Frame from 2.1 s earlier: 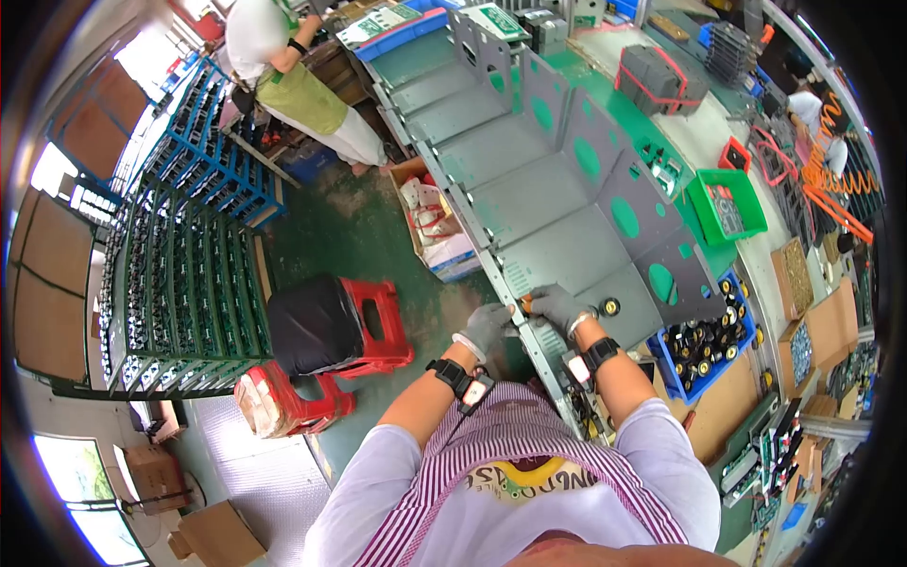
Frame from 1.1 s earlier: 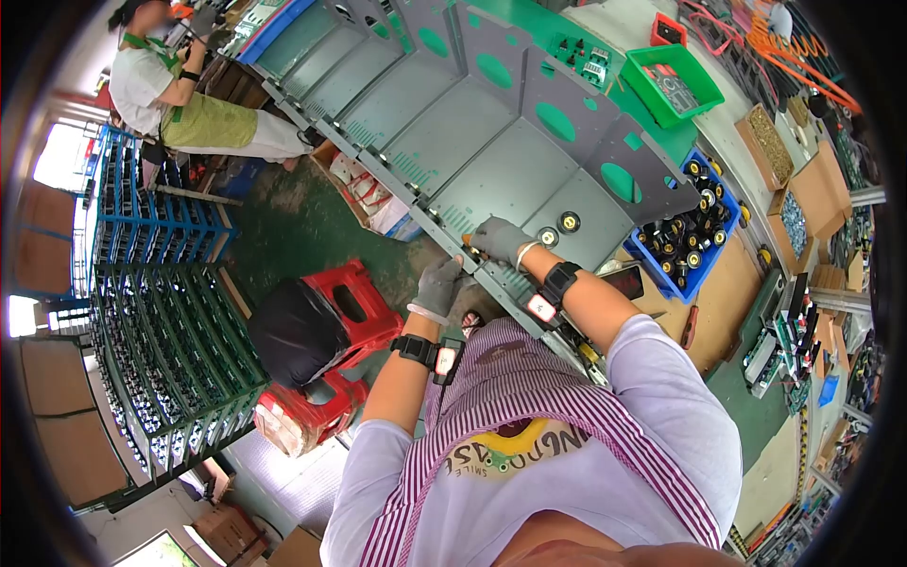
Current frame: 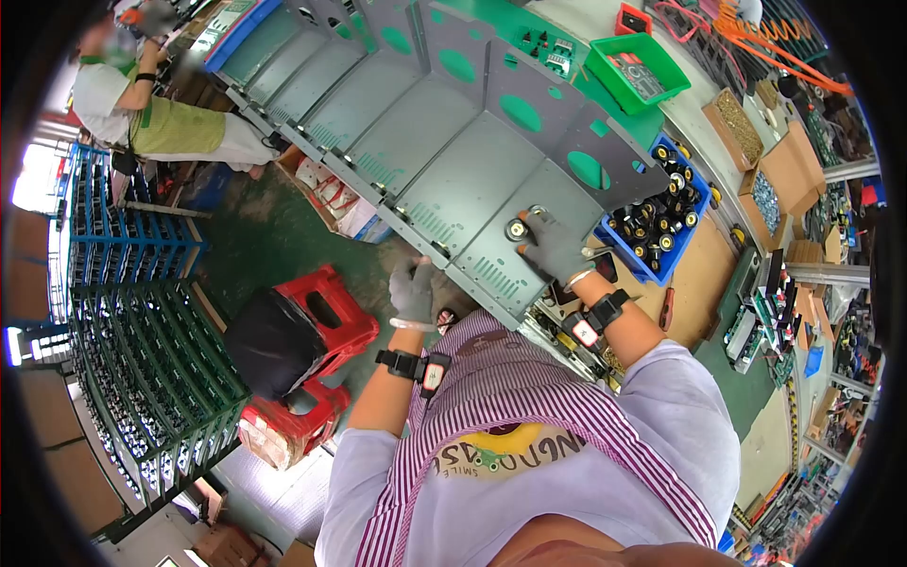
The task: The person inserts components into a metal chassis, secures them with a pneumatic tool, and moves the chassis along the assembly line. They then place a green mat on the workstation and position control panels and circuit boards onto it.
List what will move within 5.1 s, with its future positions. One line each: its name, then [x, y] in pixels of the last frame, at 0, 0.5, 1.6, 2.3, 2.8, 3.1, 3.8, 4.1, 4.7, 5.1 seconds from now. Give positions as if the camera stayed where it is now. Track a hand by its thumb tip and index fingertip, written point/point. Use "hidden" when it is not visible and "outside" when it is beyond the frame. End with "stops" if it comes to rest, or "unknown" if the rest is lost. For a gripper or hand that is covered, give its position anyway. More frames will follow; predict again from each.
black wheel with metal hub: [517, 230] [489, 255] [459, 287] [436, 299] [462, 265] [462, 264] [465, 266] stops
left hand: [427, 261]/[427, 264] [490, 270]/[483, 262] [442, 284]/[468, 274] [427, 298]/[438, 291] [463, 292]/[466, 277] [458, 274]/[464, 270] stops
right hand: [524, 243]/[524, 218] [489, 267]/[494, 233] [479, 289]/[467, 265] [489, 259]/[478, 251] [478, 271]/[468, 259] [476, 270]/[469, 260] [481, 269]/[470, 261] [479, 267]/[467, 257] [476, 252]/[486, 267] [514, 243]/[516, 242]

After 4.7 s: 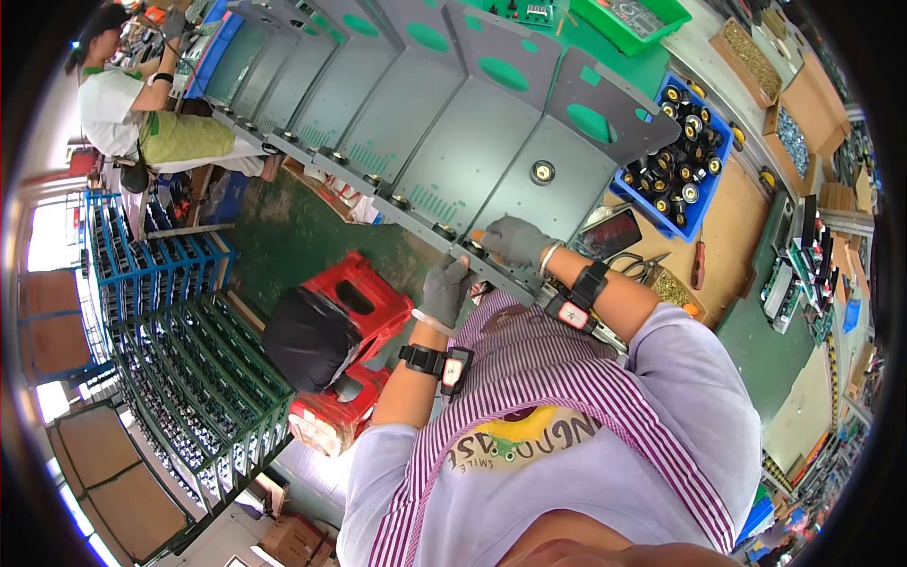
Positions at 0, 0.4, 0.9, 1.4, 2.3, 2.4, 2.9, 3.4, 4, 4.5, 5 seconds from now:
black wheel with yellow-ringed hub: [543, 172] [543, 172] [533, 199] [504, 310] [517, 313] [515, 306] [499, 281] [502, 287] [514, 292] [518, 285] [522, 279]
left hand: [463, 256]/[473, 248] [464, 256]/[475, 253] [477, 270]/[475, 254] [523, 352]/[516, 330] [510, 321]/[533, 303] [502, 311]/[526, 295] [486, 285]/[504, 273] [485, 289]/[505, 280] [506, 305]/[509, 290] [520, 306]/[519, 297] [529, 306]/[525, 295]
right hand: [478, 230]/[494, 243] [515, 217]/[519, 215] [539, 218]/[533, 188] [526, 304]/[518, 301] [533, 332]/[536, 299] [533, 323]/[529, 291] [522, 288]/[505, 264] [516, 295]/[505, 272] [533, 292]/[528, 268] [537, 267]/[530, 254] [536, 279]/[526, 264]

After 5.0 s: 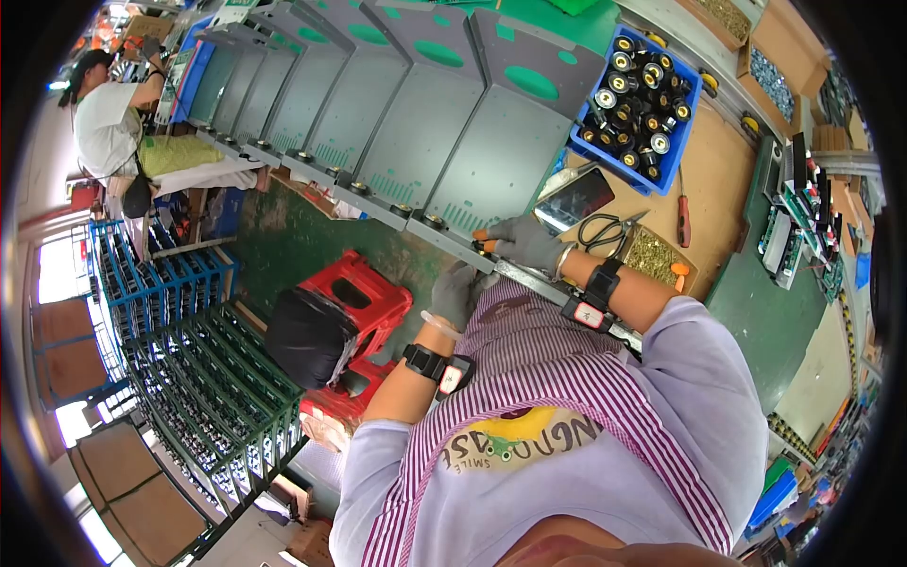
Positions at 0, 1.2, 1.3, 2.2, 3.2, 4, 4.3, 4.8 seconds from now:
left hand: [491, 275]/[486, 265] [467, 255]/[481, 259] [469, 255]/[483, 259] [474, 262]/[484, 259] stops

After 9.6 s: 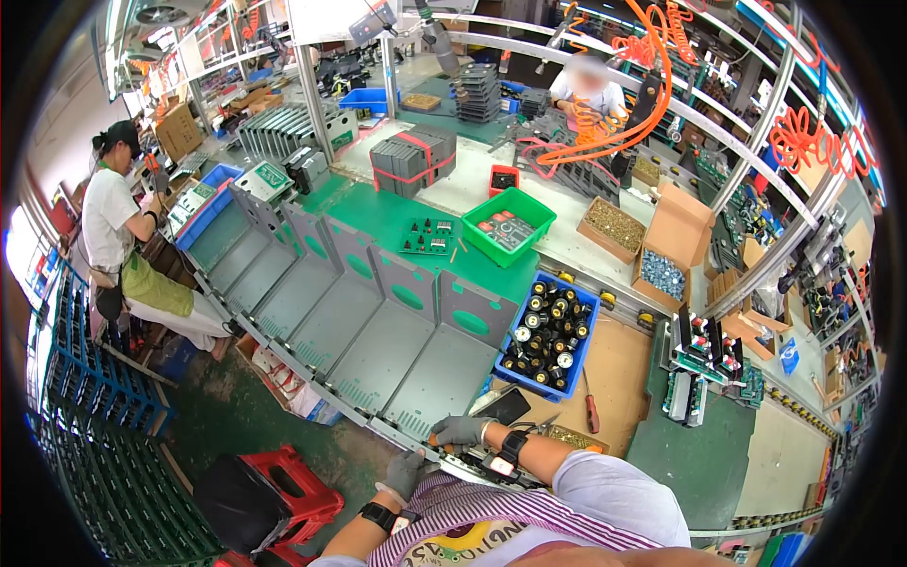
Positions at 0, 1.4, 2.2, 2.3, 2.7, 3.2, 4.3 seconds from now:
black pneumatic wrench with orange hose: [642, 106] [642, 106] [633, 123] [638, 125] [639, 122] [634, 118] [492, 455]
left hand: [421, 451]/[428, 455] [406, 434]/[410, 432] [408, 444]/[406, 442] [408, 445]/[406, 444] [407, 444]/[405, 447] [408, 445]/[408, 443] [402, 432]/[387, 434]
right hand: [435, 442]/[437, 446] [642, 219]/[646, 208] [638, 126]/[626, 112] [643, 125]/[633, 111] [634, 125]/[627, 117] [637, 119]/[634, 103] [482, 457]/[485, 465]

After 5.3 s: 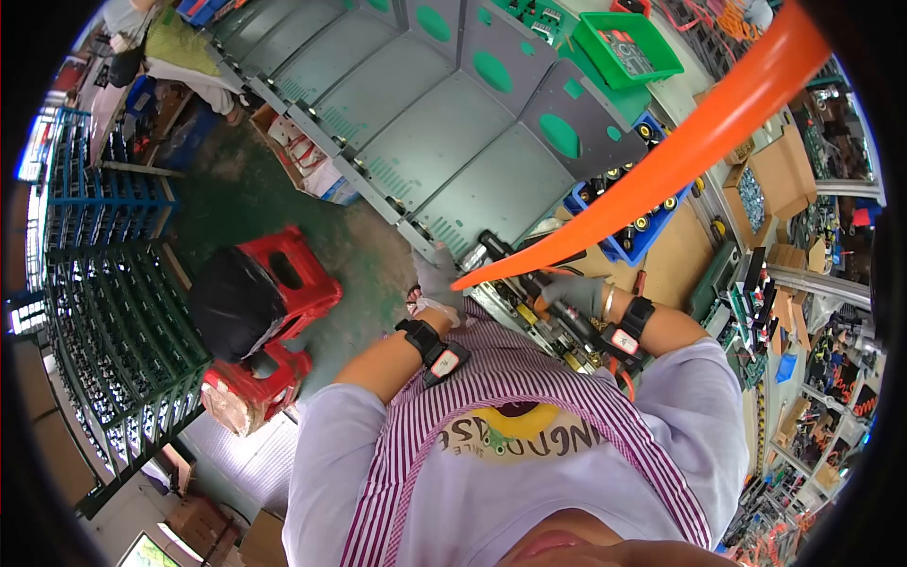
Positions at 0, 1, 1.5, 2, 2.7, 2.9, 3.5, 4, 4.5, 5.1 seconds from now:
black pneumatic wrench with orange hose: [546, 295] [507, 256] [463, 222] [453, 219] [416, 171] [416, 171] [396, 130] [389, 141] [384, 117] [340, 103]
gray L-shaped metal chassis: [503, 187] [512, 171] [530, 163] stops
gray L-shaped metal chassis: [437, 137] [437, 137] [442, 133] [444, 136] [451, 123] [449, 121] [452, 112] stops
left hand: [442, 248]/[419, 244] [452, 247]/[419, 232] [367, 172]/[347, 172] [372, 178]/[349, 178] [382, 182]/[351, 174] [382, 182]/[349, 169] [313, 141]/[307, 143] [312, 121]/[310, 127] [314, 124]/[312, 135] [323, 130]/[306, 127]
right hand: [537, 298]/[535, 304] [496, 256]/[496, 264] [460, 229]/[465, 240] [455, 232]/[459, 242] [410, 177]/[415, 192] [411, 176]/[416, 194] [393, 136]/[395, 150] [387, 151]/[392, 168] [380, 127]/[384, 142] [339, 115]/[345, 127]

